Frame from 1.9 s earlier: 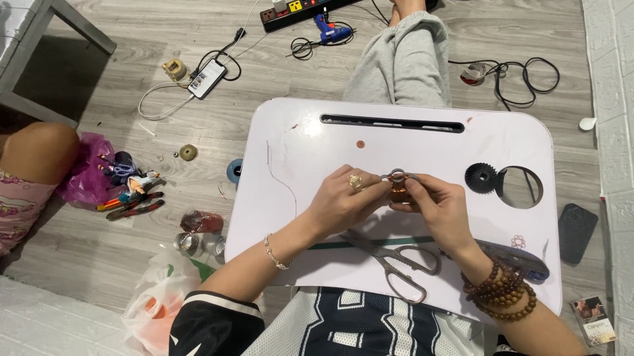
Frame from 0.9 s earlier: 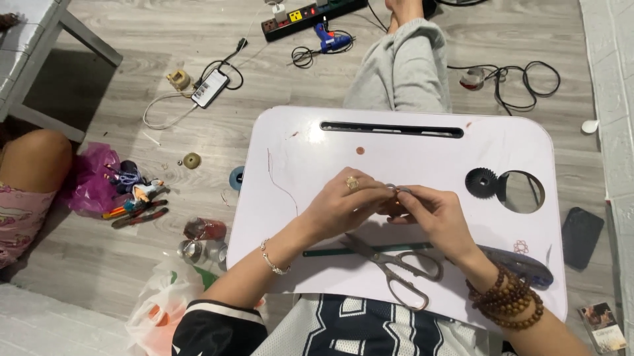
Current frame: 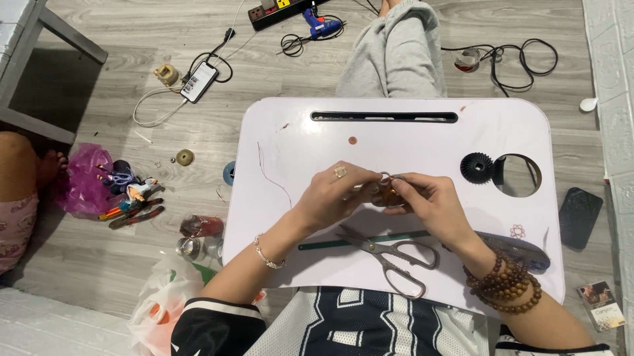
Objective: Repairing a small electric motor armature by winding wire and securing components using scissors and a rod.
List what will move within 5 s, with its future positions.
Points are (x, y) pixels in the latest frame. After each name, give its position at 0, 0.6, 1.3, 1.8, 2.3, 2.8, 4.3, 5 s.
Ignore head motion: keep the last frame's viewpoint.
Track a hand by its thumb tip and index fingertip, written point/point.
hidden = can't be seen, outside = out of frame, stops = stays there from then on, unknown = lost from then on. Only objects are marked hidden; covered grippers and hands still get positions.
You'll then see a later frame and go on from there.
left hand: (370, 185)/(379, 176) (382, 194)/(389, 192) (380, 195)/(387, 191) (365, 178)/(368, 172) (379, 188)/(377, 183) (379, 188)/(377, 183) (378, 187)/(375, 184) (376, 189)/(369, 185)
right hand: (393, 181)/(381, 181) (400, 176)/(388, 175) (403, 173)/(392, 174) (401, 178)/(389, 177) (397, 179)/(389, 175) (396, 177)/(390, 172) (393, 178)/(386, 177) (383, 174)/(378, 174)

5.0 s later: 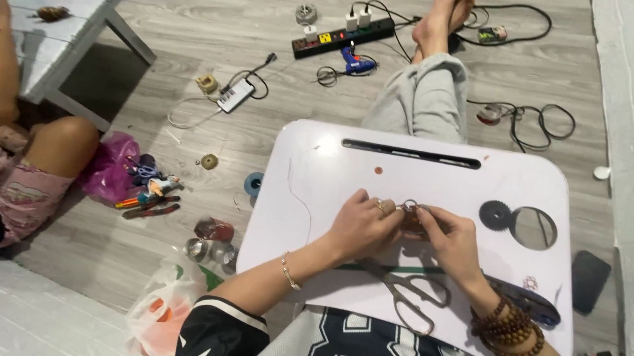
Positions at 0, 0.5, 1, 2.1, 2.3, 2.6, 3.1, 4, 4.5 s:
flower-shaped metal ring and copper assembly: (411, 217) (410, 215) (410, 217) (431, 199) (432, 199) (437, 198) stops
left hand: (404, 221)/(396, 216) (401, 210)/(403, 201) (401, 220)/(401, 208) (379, 192)/(369, 195) (381, 207)/(370, 199) (376, 228)/(375, 202) (377, 224)/(379, 201) (380, 225)/(379, 207) (382, 221)/(380, 207)
right hand: (412, 208)/(406, 208) (418, 209)/(409, 208) (417, 212)/(408, 211) (443, 200)/(454, 179) (436, 198)/(440, 186) (405, 226)/(407, 208) (408, 225)/(411, 211) (457, 202)/(456, 190) (453, 288)/(451, 270)

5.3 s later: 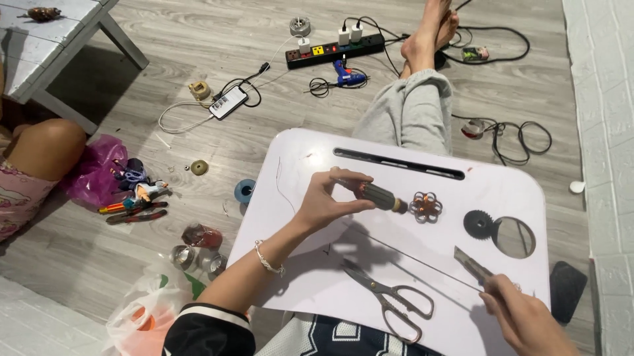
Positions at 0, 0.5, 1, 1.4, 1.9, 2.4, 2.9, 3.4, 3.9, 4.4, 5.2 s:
small motor armature: (377, 196) (349, 183) (369, 205) (382, 194) (370, 202) (367, 203) (367, 202) (368, 203) (367, 203) (367, 201) (366, 197)
green hacksaw blade: (416, 259) (500, 225) (477, 214) (389, 175) (385, 188) (384, 197) (378, 199) stops
left hand: (372, 209)/(371, 181) (345, 172)/(370, 162) (366, 207)/(386, 190) (377, 207)/(389, 183) (370, 210)/(367, 193) (363, 213)/(359, 195) (367, 211)/(359, 195) (367, 213)/(359, 191) (367, 212)/(357, 191) (367, 212)/(356, 195) (368, 205)/(358, 192)
right hand: (488, 297)/(487, 298) (539, 284)/(524, 273) (489, 250)/(472, 238) (436, 243)/(437, 232) (414, 244)/(395, 238) (408, 240)/(396, 209) (402, 244)/(388, 210) (402, 246)/(390, 212) (406, 250)/(393, 214) (396, 242)/(386, 211) (402, 250)/(393, 216)

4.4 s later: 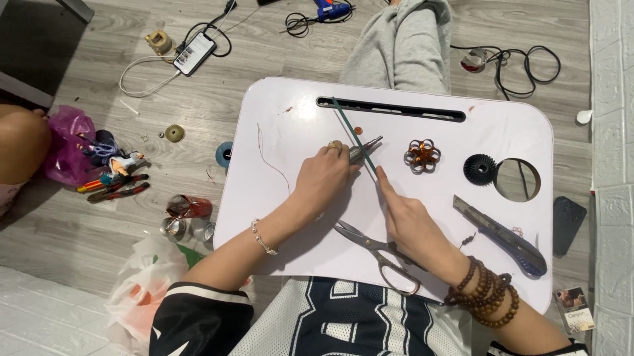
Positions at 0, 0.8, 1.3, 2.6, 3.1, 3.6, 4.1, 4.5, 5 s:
green hacksaw blade: (364, 152) (369, 155) (373, 162) (365, 146) (368, 152) (376, 162) (373, 158) stops
right hand: (389, 198)/(376, 164) (396, 205)/(384, 169) (403, 208)/(388, 174) (389, 183)/(373, 158) (394, 187)/(377, 165) (405, 203)/(389, 177) (402, 198)/(383, 169) (399, 195)/(380, 166) (397, 197)/(381, 162)

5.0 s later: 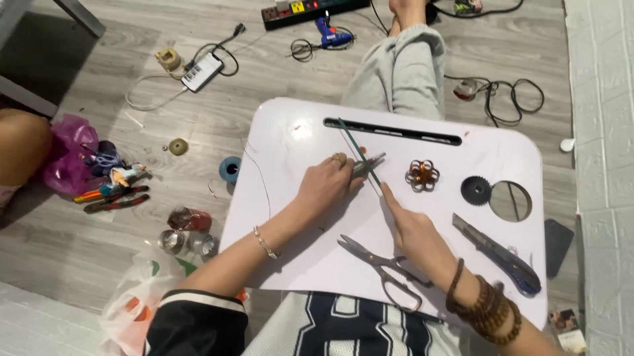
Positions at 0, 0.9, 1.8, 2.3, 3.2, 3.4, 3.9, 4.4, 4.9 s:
small motor armature: (358, 169) (362, 173) (365, 175) (363, 174) (354, 174) (347, 178) stops
green hacksaw blade: (371, 174) (375, 177) (367, 159) (366, 159) (399, 201) (405, 200) (409, 201) (404, 203) (416, 223)
left hand: (359, 177)/(350, 163) (363, 181)/(350, 164) (364, 183)/(353, 169) (363, 182)/(352, 169) (364, 179)/(343, 165) (348, 196)/(332, 166) (269, 194)/(243, 170) (286, 195)/(263, 165) (345, 233)/(354, 209)
right hand: (398, 214)/(382, 181) (401, 220)/(386, 183) (385, 198)/(371, 166) (384, 199)/(369, 163) (431, 248)/(435, 212) (436, 238)/(443, 209) (434, 238)/(442, 214) (433, 244)/(444, 223) (460, 244)/(469, 221)

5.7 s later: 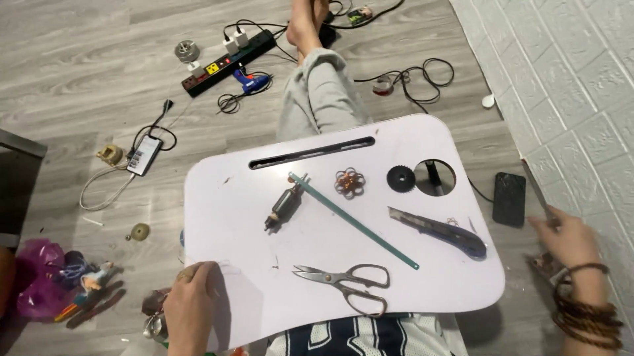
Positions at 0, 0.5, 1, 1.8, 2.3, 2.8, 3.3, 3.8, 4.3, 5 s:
black smartphone: (509, 199) (503, 191) (543, 166) (265, 240) (271, 239) (258, 243) (269, 240) (280, 234) (274, 238) (261, 232)
left hand: (210, 279)/(212, 263) (245, 259)/(244, 253) (255, 251)/(255, 241) (267, 233)/(309, 221) (269, 231)/(314, 216) (247, 232)/(295, 206) (250, 232)/(295, 209) (257, 238)/(301, 208) (253, 245)/(294, 216) (256, 233)/(297, 206)
right hand: (533, 219)/(552, 205) (489, 207)/(522, 207) (535, 177)/(548, 188) (320, 275)/(317, 202) (335, 260)/(330, 208) (360, 232)/(349, 198) (426, 303)/(417, 306) unknown

